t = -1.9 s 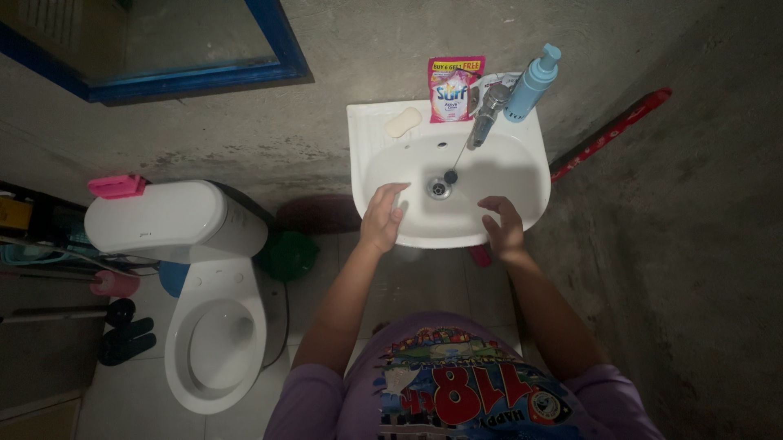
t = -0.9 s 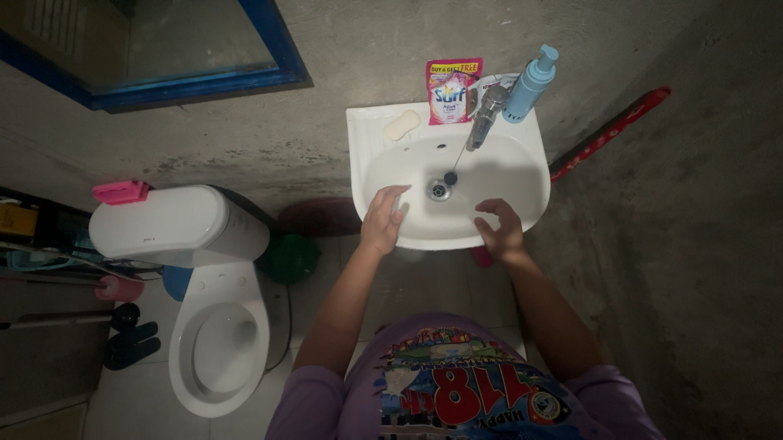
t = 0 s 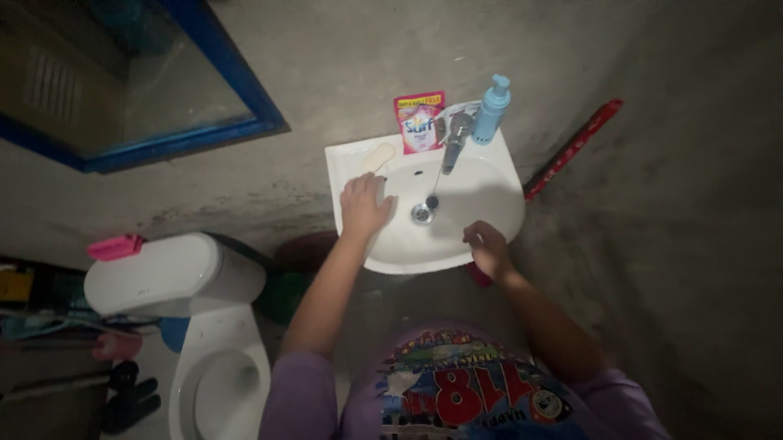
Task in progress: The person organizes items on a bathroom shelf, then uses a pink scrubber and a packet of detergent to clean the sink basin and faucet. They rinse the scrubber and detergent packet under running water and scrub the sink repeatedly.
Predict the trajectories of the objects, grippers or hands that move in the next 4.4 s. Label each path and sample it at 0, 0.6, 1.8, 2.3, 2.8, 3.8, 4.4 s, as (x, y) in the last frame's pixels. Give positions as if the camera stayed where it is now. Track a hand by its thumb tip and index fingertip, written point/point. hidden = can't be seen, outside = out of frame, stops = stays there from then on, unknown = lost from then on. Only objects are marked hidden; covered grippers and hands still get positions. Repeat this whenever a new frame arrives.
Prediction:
cream soap bar: (378, 158) (387, 161) outside hidden hidden hidden hidden
left hand: (391, 201)/(381, 179) (385, 177)/(374, 151) outside outside unknown
right hand: (468, 234)/(466, 238) (478, 245)/(478, 237) outside outside unknown

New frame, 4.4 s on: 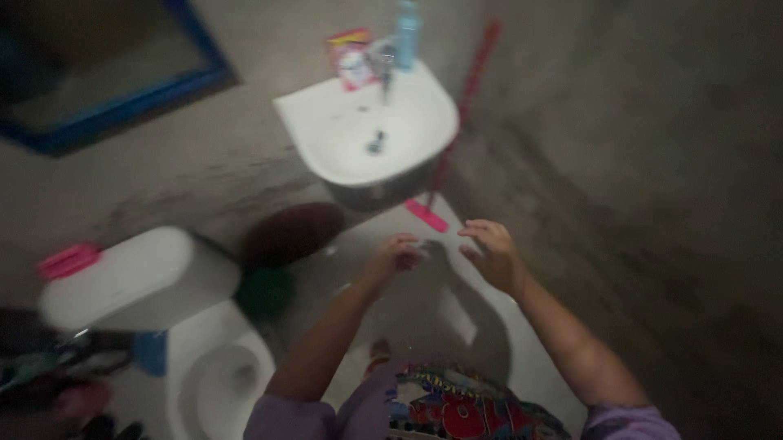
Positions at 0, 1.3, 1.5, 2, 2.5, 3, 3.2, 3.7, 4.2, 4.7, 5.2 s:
light blue pump bottle: (406, 37) (388, 30) (325, 66) (223, 398) outside outside outside outside outside outside outside
left hand: (408, 247)/(417, 243) (299, 245)/(297, 242) (287, 278)/(284, 273) (249, 429)/(224, 430) outside outside outside outside outside outside outside
right hand: (466, 250)/(467, 235) (385, 42)/(400, 7) (335, 78)/(342, 44) (244, 401)/(213, 388) outside outside outside outside outside outside outside

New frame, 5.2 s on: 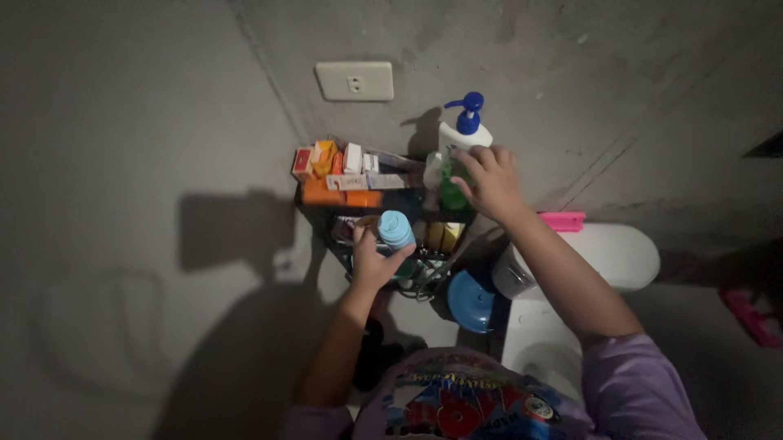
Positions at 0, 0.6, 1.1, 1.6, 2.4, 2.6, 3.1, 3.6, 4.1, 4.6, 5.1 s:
light blue pump bottle: (393, 231) (390, 204) (430, 196) (477, 180) (453, 195) (452, 194) (447, 181) (421, 188) stops
green squeeze tube: (455, 183) (463, 197) (468, 171) stops
clear pink bottle with white pump: (432, 178) (432, 178) (432, 178) (428, 178) (431, 167) (425, 160) (429, 156) (419, 156) (376, 151) (309, 143) (309, 143)
toothbrush pack with white back: (367, 182) (367, 182) (367, 182) (367, 182) (367, 182) (367, 182) (367, 182) (367, 182) (338, 194) (323, 197) (331, 199)
red toothbrush pack: (396, 160) (396, 160) (396, 160) (396, 160) (396, 160) (396, 160) (396, 160) (396, 160) (396, 160) (350, 157) (314, 155)
left hand: (410, 247)/(392, 224) (407, 214)/(386, 189) (437, 211)/(411, 180) (443, 216)/(415, 191) (428, 209)/(416, 174) (430, 191)/(410, 160) (435, 212)/(416, 161) (422, 212)/(403, 157) (324, 206)/(306, 189) (322, 205)/(301, 192) (324, 202)/(321, 197)
right hand: (456, 182)/(462, 154) (449, 175)/(479, 166) (431, 217)/(439, 163) (465, 196)/(481, 161) (442, 211)/(455, 174) (440, 210)/(453, 171) (437, 202)/(449, 160) (467, 182)/(475, 161) (372, 192)/(363, 172) (354, 169)/(354, 163) (354, 156)/(352, 149)

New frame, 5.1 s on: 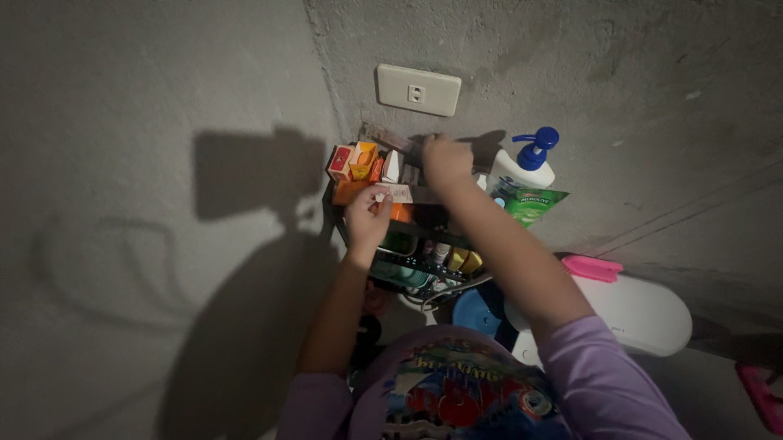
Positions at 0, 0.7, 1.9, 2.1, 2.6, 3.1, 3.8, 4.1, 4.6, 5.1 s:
toothbrush pack with white back: (396, 193) (422, 189) (431, 132) (427, 142) (414, 163) (388, 205) (364, 283) (373, 256) hidden hidden
red toothbrush pack: (394, 141) (500, 182) (435, 132) (432, 143) (421, 162) (397, 203) (368, 282) (379, 256) (386, 258) (393, 260)
left hand: (390, 195)/(388, 189) (406, 178)/(402, 158) (420, 135)/(422, 109) (436, 155)/(429, 116) (430, 150)/(420, 142) (406, 220)/(394, 198) (375, 286)/(358, 272) (382, 259)/(366, 245) (390, 208)/(390, 199) (394, 237)/(389, 229)
right hand: (434, 154)/(433, 144) (485, 171)/(490, 162) (440, 157)/(440, 133) (434, 162)/(435, 131) (423, 177)/(432, 128) (407, 222)/(406, 185) (385, 306)/(382, 270) (406, 308)/(407, 270) (413, 311)/(417, 275) (401, 304)/(392, 289)

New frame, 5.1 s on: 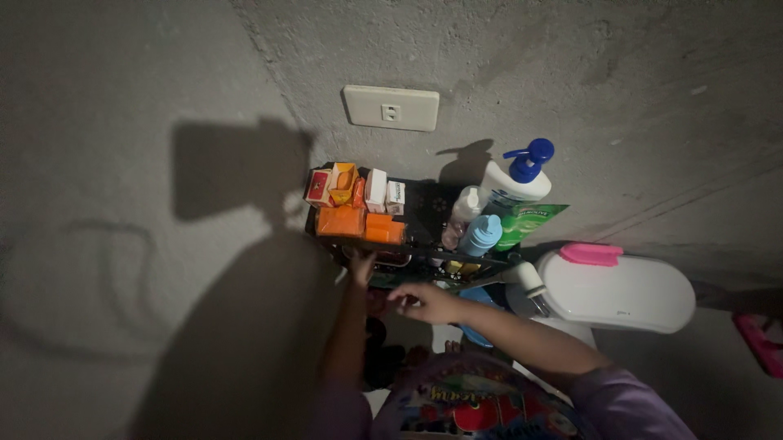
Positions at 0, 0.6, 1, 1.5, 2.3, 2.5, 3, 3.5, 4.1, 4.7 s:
left hand: (380, 241)/(372, 234) (348, 256)/(316, 239) (345, 240)/(310, 218) (336, 240)/(307, 210) (339, 251)/(301, 236) (349, 262)/(313, 246) (442, 305)/(437, 289) (563, 422)/(563, 419) outside (673, 384)/(678, 366)
right hand: (405, 310)/(392, 296) (388, 219)/(411, 186) (377, 220)/(385, 189) (366, 234)/(379, 192) (367, 238)/(382, 194) (371, 280)/(377, 230) (490, 358)/(480, 347) (594, 408)/(571, 401) outside outside

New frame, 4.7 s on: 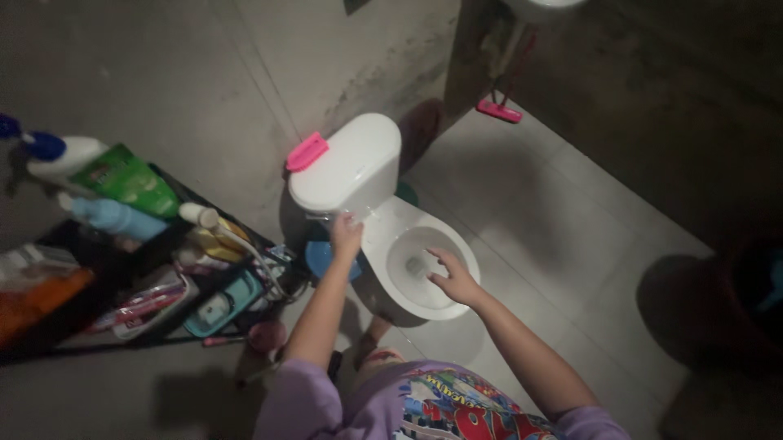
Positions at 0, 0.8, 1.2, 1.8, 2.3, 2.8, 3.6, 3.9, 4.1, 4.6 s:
pink scrub brush: (307, 152) (329, 175) (480, 216) (637, 305) (744, 185) (749, 108) outside outside outside outside
left hand: (363, 223)/(353, 211) (331, 190)/(316, 180) (459, 227)/(457, 217) (603, 300)/(606, 298) (560, 185)/(554, 170) (612, 98)/(603, 94) outside outside outside outside
right hand: (429, 277)/(429, 249) (436, 270)/(437, 262) (502, 279)/(508, 261) (616, 310)/(618, 306) (706, 209)/(707, 202) (730, 131)/(728, 120) outside outside outside outside

